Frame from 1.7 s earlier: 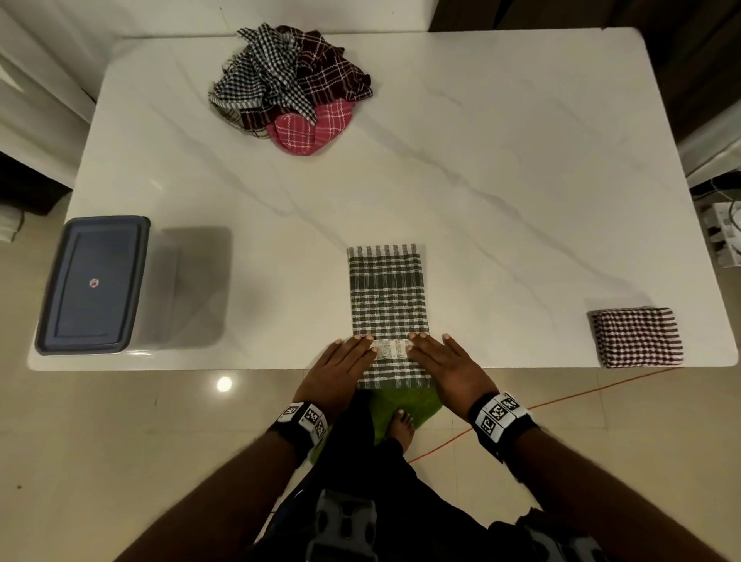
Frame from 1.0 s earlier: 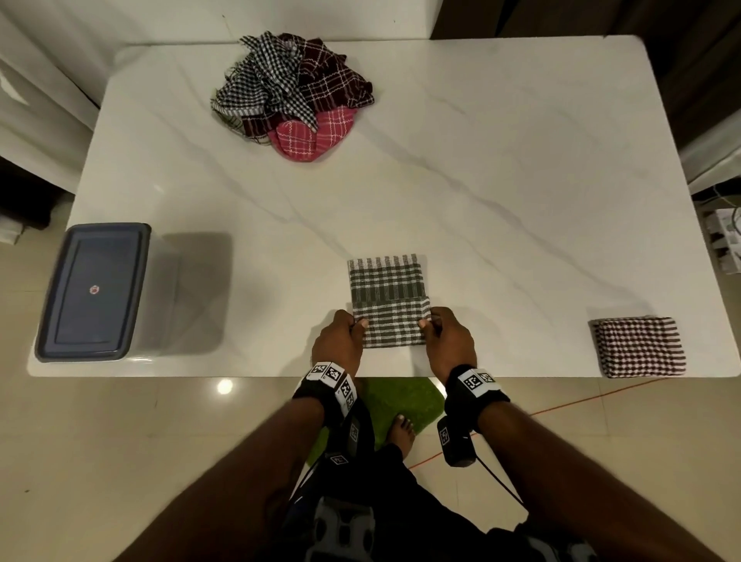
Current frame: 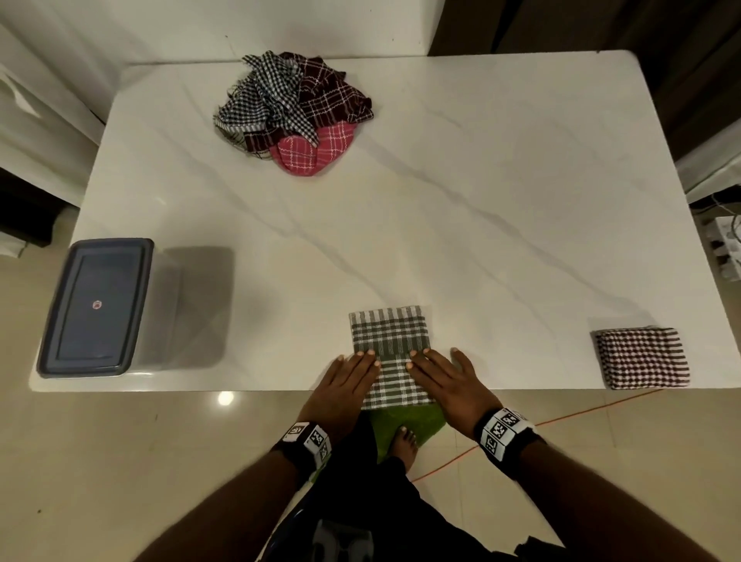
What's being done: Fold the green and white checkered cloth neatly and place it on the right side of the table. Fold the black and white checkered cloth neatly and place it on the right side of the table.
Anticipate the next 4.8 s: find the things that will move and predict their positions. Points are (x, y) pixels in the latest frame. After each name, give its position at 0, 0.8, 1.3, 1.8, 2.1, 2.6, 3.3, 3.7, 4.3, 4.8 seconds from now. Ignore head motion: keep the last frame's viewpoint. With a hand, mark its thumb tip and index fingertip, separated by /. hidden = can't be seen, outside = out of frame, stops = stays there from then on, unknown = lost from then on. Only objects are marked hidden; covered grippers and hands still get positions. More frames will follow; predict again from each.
green and white checkered cloth: (393, 357) (387, 332) (382, 333) (387, 349) (447, 336) (655, 362) (659, 356) (665, 353) (648, 361) (648, 361)
left hand: (365, 406)/(373, 363) (361, 336)/(340, 319) (366, 346)/(363, 313) (366, 355)/(362, 326) (437, 330)/(439, 313) (622, 358)/(610, 341) (632, 359)/(629, 348) (578, 333)/(575, 331) (396, 276)/(404, 276) (271, 173)/(277, 177)
right hand: (438, 402)/(412, 365) (417, 332)/(427, 314) (381, 365)/(393, 321) (402, 351)/(397, 313) (456, 359)/(462, 347) (682, 365)/(705, 357) (692, 355)/(697, 337) (617, 355)/(631, 325) (484, 312)/(487, 290) (361, 258)/(365, 220)

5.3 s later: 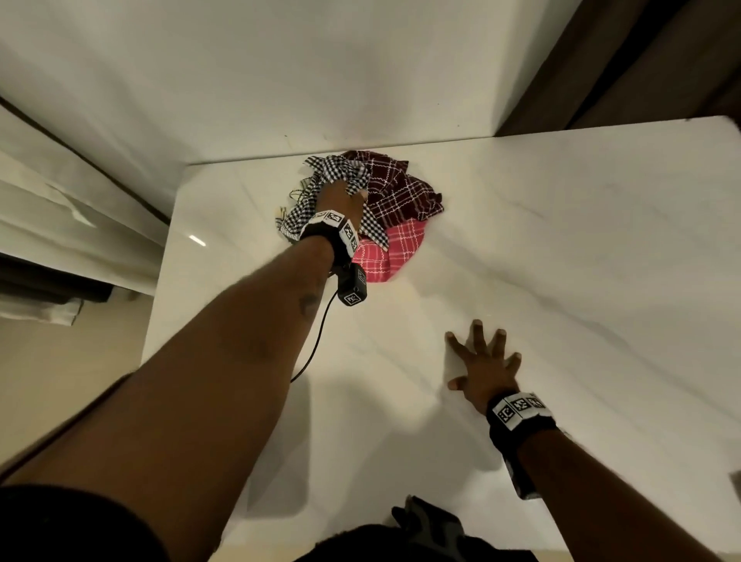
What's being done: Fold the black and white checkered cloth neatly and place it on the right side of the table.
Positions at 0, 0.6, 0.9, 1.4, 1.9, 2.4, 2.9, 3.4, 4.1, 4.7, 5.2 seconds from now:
black and white checkered cloth: (330, 197) (430, 335) (447, 363) (452, 431) (475, 378) (502, 398) (464, 290) (518, 221) (467, 443) (459, 404) (456, 406)
left hand: (363, 192)/(344, 190) (421, 356)/(434, 334) (487, 449)/(503, 434) (463, 487)/(461, 477) (462, 416)/(449, 371) (566, 446)/(555, 434) (386, 275)/(392, 280) unknown
right hand: (453, 384)/(451, 334) (509, 390)/(503, 370) (547, 439)/(542, 392) (615, 492)/(615, 495) (666, 461)/(665, 464) (619, 484)/(620, 490) outside/(711, 300) unknown

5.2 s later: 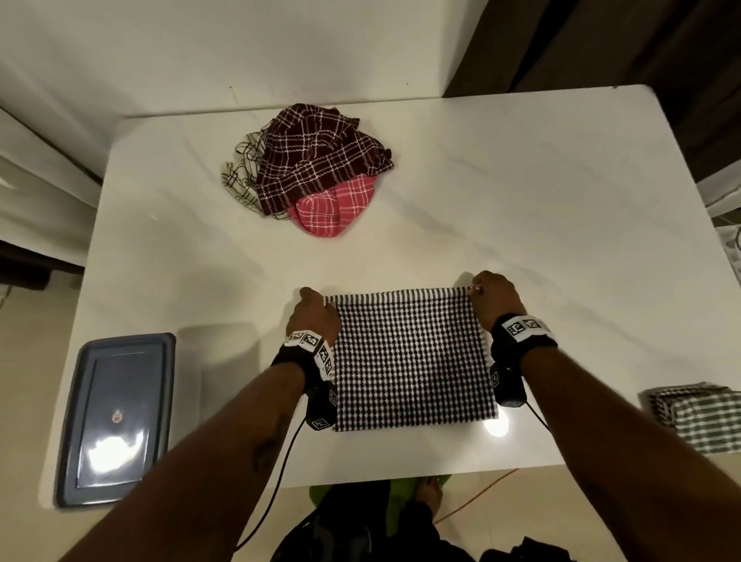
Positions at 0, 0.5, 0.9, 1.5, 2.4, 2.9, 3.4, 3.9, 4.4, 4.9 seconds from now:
black and white checkered cloth: (409, 359) (400, 358) (402, 358) (407, 362) (414, 429) (403, 399) (402, 396) (396, 393) (409, 394) (388, 378)
left hand: (326, 305)/(317, 299) (369, 341)/(358, 304) (389, 370)/(377, 332) (374, 420)/(361, 378) (335, 474)/(338, 477) (326, 391)/(318, 393) (324, 389)/(302, 384) (365, 415)/(351, 374) (396, 443)/(405, 418) (355, 465)/(373, 407)
right hand: (475, 290)/(476, 285) (416, 339)/(428, 298) (408, 371)/(415, 329) (431, 418)/(444, 371) (507, 452)/(498, 451) (489, 374)/(487, 376) (476, 377)/(488, 364) (426, 412)/(432, 366) (477, 415)/(471, 380) (418, 481)/(409, 413)

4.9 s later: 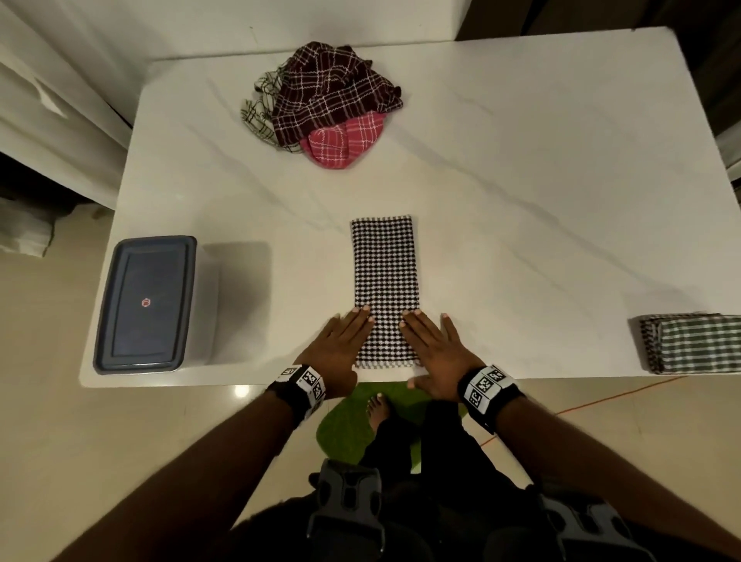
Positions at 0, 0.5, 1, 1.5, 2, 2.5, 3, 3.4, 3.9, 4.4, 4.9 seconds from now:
black and white checkered cloth: (386, 291) (386, 317) (381, 298) (382, 300) (383, 298) (384, 326) (380, 312) (377, 316) (399, 327) (552, 336) (664, 340)
left hand: (352, 366)/(370, 317) (363, 371)/(368, 361) (359, 324)/(351, 336) (350, 315)/(341, 329) (379, 358)/(366, 313) (368, 365)/(366, 347) (354, 310)/(342, 314) (365, 325)/(359, 294) (390, 336)/(382, 319) (555, 327)/(549, 315) (699, 332)/(683, 320)
right hand: (409, 382)/(404, 323) (423, 367)/(412, 355) (408, 318)/(413, 326) (417, 307)/(423, 314) (391, 366)/(398, 309) (410, 354)/(406, 333) (397, 300)/(405, 299) (370, 344)/(380, 301) (425, 331)/(444, 291) (616, 323)/(610, 322) outside

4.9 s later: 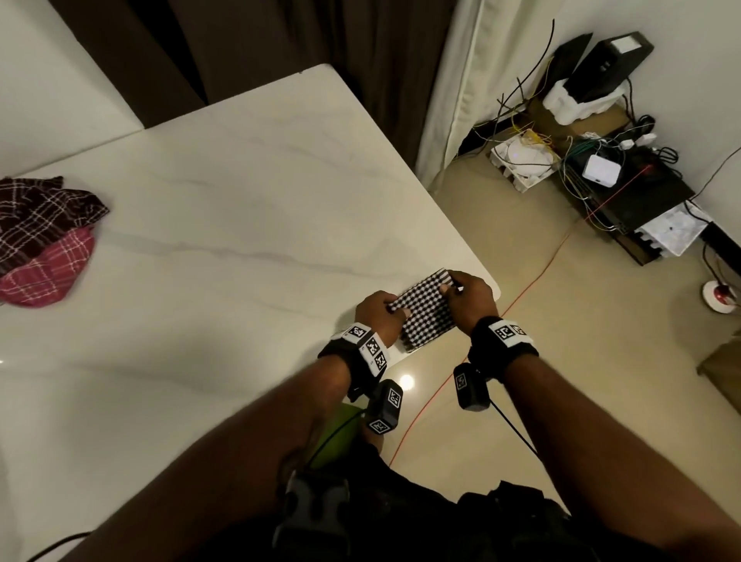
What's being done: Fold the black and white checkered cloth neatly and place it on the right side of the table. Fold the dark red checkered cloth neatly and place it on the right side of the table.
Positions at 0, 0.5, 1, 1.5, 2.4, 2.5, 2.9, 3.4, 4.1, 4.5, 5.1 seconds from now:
dark red checkered cloth: (41, 217) (41, 217) (41, 217) (41, 217) (11, 216) (10, 206) (60, 213) (127, 297) outside outside (154, 401)
left hand: (405, 309)/(397, 303) (393, 301)/(383, 296) (278, 338)/(285, 337) (88, 361)/(103, 356) outside outside outside outside outside outside outside
right hand: (446, 284)/(443, 275) (420, 304)/(428, 275) (379, 320)/(396, 285) (166, 341)/(170, 309) (154, 356)/(140, 314) (153, 357)/(140, 316) (38, 265)/(70, 213) (178, 294)/(175, 287) outside outside (250, 378)/(239, 388)

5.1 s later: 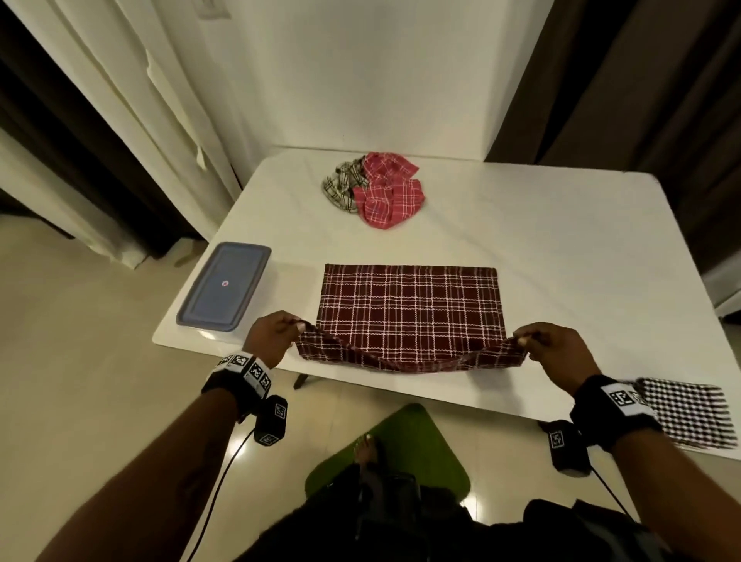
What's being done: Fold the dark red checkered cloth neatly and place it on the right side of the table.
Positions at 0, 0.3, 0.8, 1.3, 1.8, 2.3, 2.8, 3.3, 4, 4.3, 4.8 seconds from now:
dark red checkered cloth: (411, 319) (409, 303) (403, 298) (404, 297) (405, 295) (405, 295) (408, 297) (407, 296) (428, 291) (429, 300) (430, 318)
left hand: (302, 328)/(300, 329) (305, 283)/(305, 285) (327, 262)/(324, 266) (330, 259)/(326, 261) (380, 287)/(383, 267) (358, 289)/(345, 268) (354, 321)/(346, 297) (355, 300)/(348, 294) (387, 353)/(395, 337) (370, 382)/(369, 358) (368, 391)/(372, 380)
right hand: (521, 341)/(515, 341) (510, 292)/(511, 290) (487, 267)/(486, 269) (495, 267)/(494, 269) (414, 283)/(423, 261) (448, 288)/(472, 271) (439, 322)/(460, 300) (440, 306)/(459, 305) (431, 285)/(444, 266) (430, 411)/(440, 389) (470, 406)/(461, 398)

